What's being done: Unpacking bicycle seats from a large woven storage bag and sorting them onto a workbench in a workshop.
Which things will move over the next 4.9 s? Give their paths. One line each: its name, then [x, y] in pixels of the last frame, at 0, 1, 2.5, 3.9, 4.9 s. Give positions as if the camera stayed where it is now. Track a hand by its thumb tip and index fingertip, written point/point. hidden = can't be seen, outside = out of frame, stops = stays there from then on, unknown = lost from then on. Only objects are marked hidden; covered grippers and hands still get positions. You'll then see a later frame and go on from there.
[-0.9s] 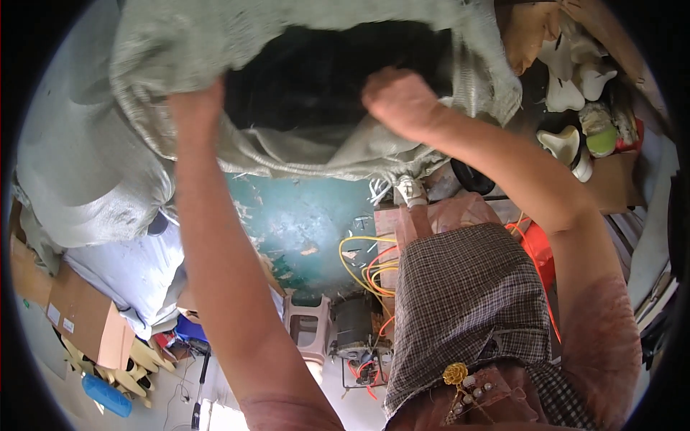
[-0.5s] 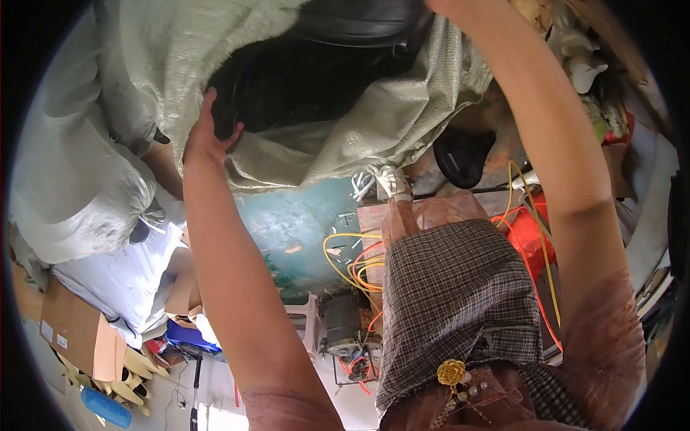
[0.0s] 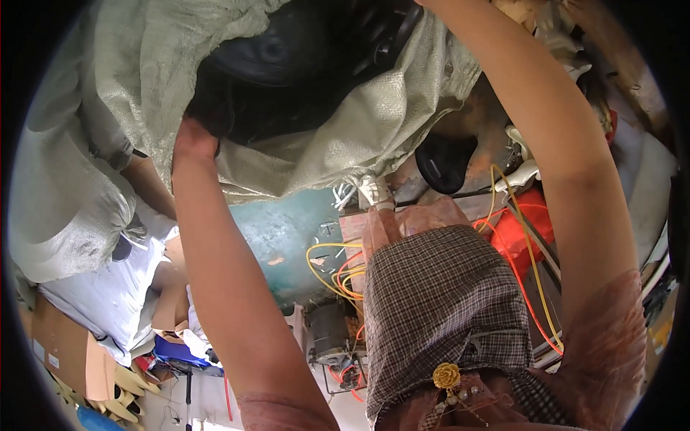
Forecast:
stack of black bicycle seat shells: [300, 65] [338, 60] [312, 147] [606, 305] hidden
black bicycle seat shell: [445, 161] [445, 161] [445, 161] [445, 161] [411, 152]
left hand: [185, 81]/[197, 75] [269, 62]/[281, 57] [340, 243]/[322, 211] [623, 357]/[636, 336] [365, 65]/[366, 62]
right hand: outside outside [405, 187]/[392, 126] [605, 332]/[607, 322] [435, 174]/[435, 169]

